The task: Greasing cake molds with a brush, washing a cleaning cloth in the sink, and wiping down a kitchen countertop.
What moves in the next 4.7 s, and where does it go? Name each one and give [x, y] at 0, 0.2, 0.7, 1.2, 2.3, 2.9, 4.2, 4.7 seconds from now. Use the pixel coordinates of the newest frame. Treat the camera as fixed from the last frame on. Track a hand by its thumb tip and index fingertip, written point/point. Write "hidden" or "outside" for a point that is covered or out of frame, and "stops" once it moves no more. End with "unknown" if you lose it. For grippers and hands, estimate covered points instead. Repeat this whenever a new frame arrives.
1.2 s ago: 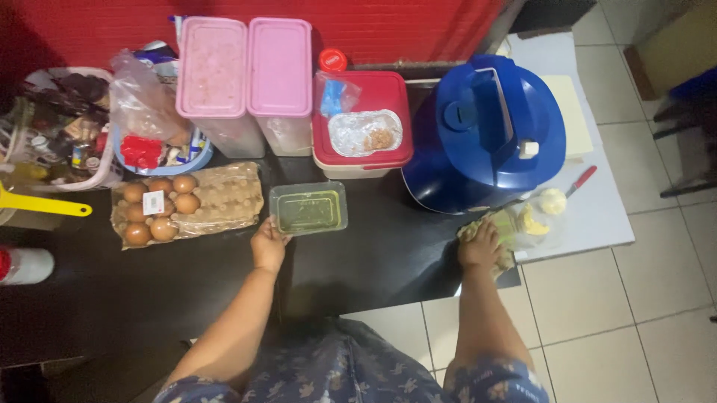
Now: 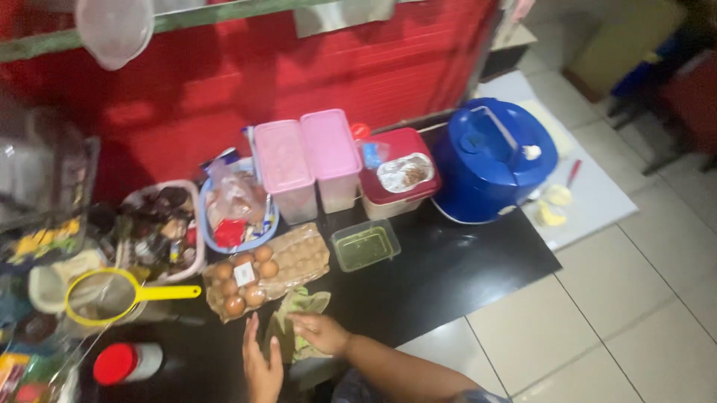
left hand: [275, 338]/[256, 318] [313, 337]/[303, 309] [496, 370]/[501, 330] [613, 345]/[630, 312] outside outside outside outside
right hand: [298, 331]/[291, 314] [371, 341]/[371, 346] outside/[568, 385] outside outside outside outside outside

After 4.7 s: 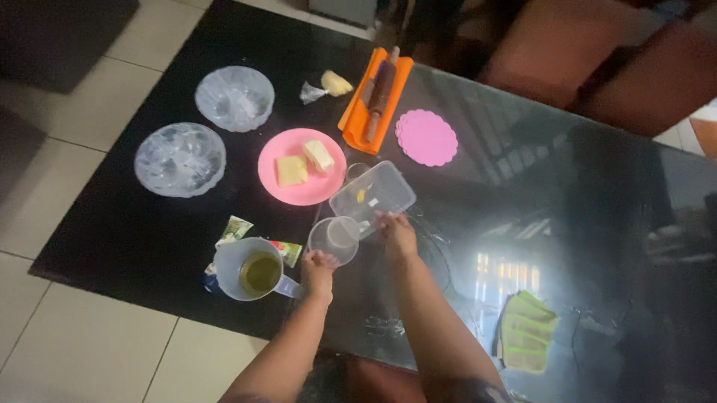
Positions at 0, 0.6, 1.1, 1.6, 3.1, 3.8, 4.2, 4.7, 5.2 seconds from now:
empty clear rectangular container: [373, 197] [379, 282] [378, 283] [378, 283] [378, 283] hidden hidden hidden hidden
small round clear container: [333, 242] [378, 277] [380, 279] [380, 279] [380, 279] hidden hidden hidden hidden
white mug: [344, 233] [344, 233] [347, 235] [352, 250] [380, 245] outside outside outside outside
yellow mug with steel interior: [360, 181] [360, 181] [363, 182] [362, 180] [437, 269] outside outside outside outside
clear glass cup: hidden [352, 203] [352, 203] [352, 203] [354, 209] outside outside outside outside
left hand: [322, 252]/[326, 253] [361, 277]/[352, 267] [362, 250]/[323, 227] [364, 263]/[342, 234] [382, 264]/[379, 233] outside outside outside outside
right hand: [389, 215]/[386, 219] [404, 277]/[399, 282] [367, 197]/[376, 190] [365, 205]/[366, 187] [437, 289]/[437, 282] outside outside outside outside

